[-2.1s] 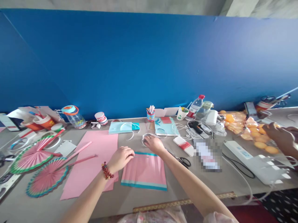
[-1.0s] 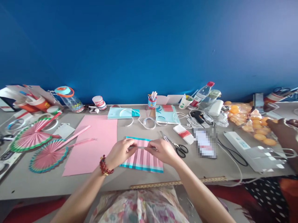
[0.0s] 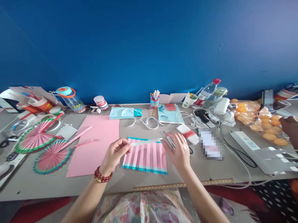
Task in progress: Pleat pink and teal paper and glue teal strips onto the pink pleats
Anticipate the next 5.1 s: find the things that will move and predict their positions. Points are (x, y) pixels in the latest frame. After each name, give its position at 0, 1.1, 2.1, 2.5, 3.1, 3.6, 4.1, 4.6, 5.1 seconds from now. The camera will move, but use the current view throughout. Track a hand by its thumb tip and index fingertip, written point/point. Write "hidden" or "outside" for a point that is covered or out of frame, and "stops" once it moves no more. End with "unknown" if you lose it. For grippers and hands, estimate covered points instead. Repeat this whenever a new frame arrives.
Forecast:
pale teal paper strip: (146, 142) (141, 141) (129, 143) (109, 149) (120, 141) (125, 139) (136, 147) (142, 141) (141, 145)
white tape backing strip: hidden (141, 141) (163, 131) (168, 126) (157, 131) stops
left hand: (131, 145)/(130, 149) (141, 151)/(143, 155) (108, 149)/(108, 153) (96, 151)/(96, 155) (109, 141)/(108, 146) (107, 142)/(104, 145) (110, 147)/(115, 143) (122, 151)/(120, 149) (120, 145)/(120, 145)
right hand: (163, 142)/(164, 140) (147, 152)/(142, 152) (177, 127)/(176, 129) (180, 124)/(177, 120) (133, 162)/(136, 151) (145, 151)/(147, 151) (161, 144)/(162, 145) (162, 143)/(165, 143) (160, 144)/(162, 145)

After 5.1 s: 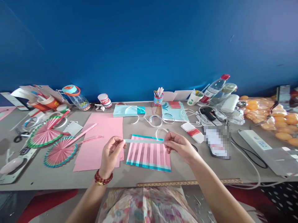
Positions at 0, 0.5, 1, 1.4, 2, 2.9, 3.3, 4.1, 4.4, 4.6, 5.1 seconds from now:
pleated pink paper with teal borders: (149, 154) (149, 157) (149, 163) stops
pale teal paper strip: (145, 142) (145, 149) (142, 148) stops
left hand: (124, 142)/(124, 142) (129, 150)/(132, 149) (125, 150)/(125, 151) (126, 149)/(127, 150) (126, 148)/(127, 149) stops
right hand: (163, 142)/(166, 143) (162, 149)/(163, 151) (157, 145)/(159, 147) stops

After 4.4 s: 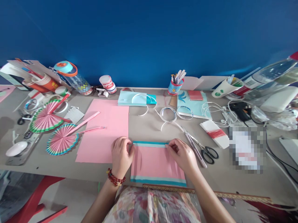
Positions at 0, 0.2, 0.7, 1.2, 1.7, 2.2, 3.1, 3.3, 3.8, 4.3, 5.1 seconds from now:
left hand: (131, 146)/(131, 145) (131, 146)/(132, 145) (130, 146)/(132, 144) (138, 154)/(142, 142) (135, 156)/(144, 146) (133, 147)/(135, 143) (133, 146)/(134, 147) stops

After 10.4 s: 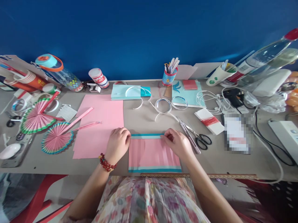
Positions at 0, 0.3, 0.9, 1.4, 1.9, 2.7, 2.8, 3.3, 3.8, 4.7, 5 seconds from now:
left hand: (128, 136)/(130, 138) (128, 137)/(130, 138) (128, 137)/(129, 138) (127, 137)/(129, 138) (128, 137)/(129, 138) (127, 137)/(129, 136) (126, 137)/(129, 136) (146, 160)/(146, 139) (156, 163)/(154, 139) unknown

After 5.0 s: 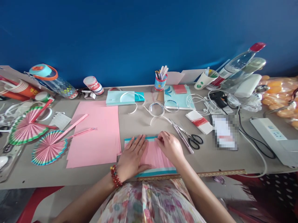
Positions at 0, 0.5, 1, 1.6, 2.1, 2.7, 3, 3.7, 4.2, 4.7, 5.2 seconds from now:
white tape backing strip: (158, 116) (158, 116) (158, 116) (158, 116) (158, 116) (158, 116) (158, 116) (158, 116) (160, 118) (164, 123) (164, 123)
right hand: (159, 138)/(159, 141) (159, 139)/(160, 142) (159, 138)/(160, 140) (159, 138)/(160, 141) (158, 138)/(160, 139) (161, 147)/(156, 138) (163, 150)/(158, 138) (167, 146)/(163, 136) (169, 110)/(164, 108) (181, 125)/(177, 123) (168, 120)/(164, 116)

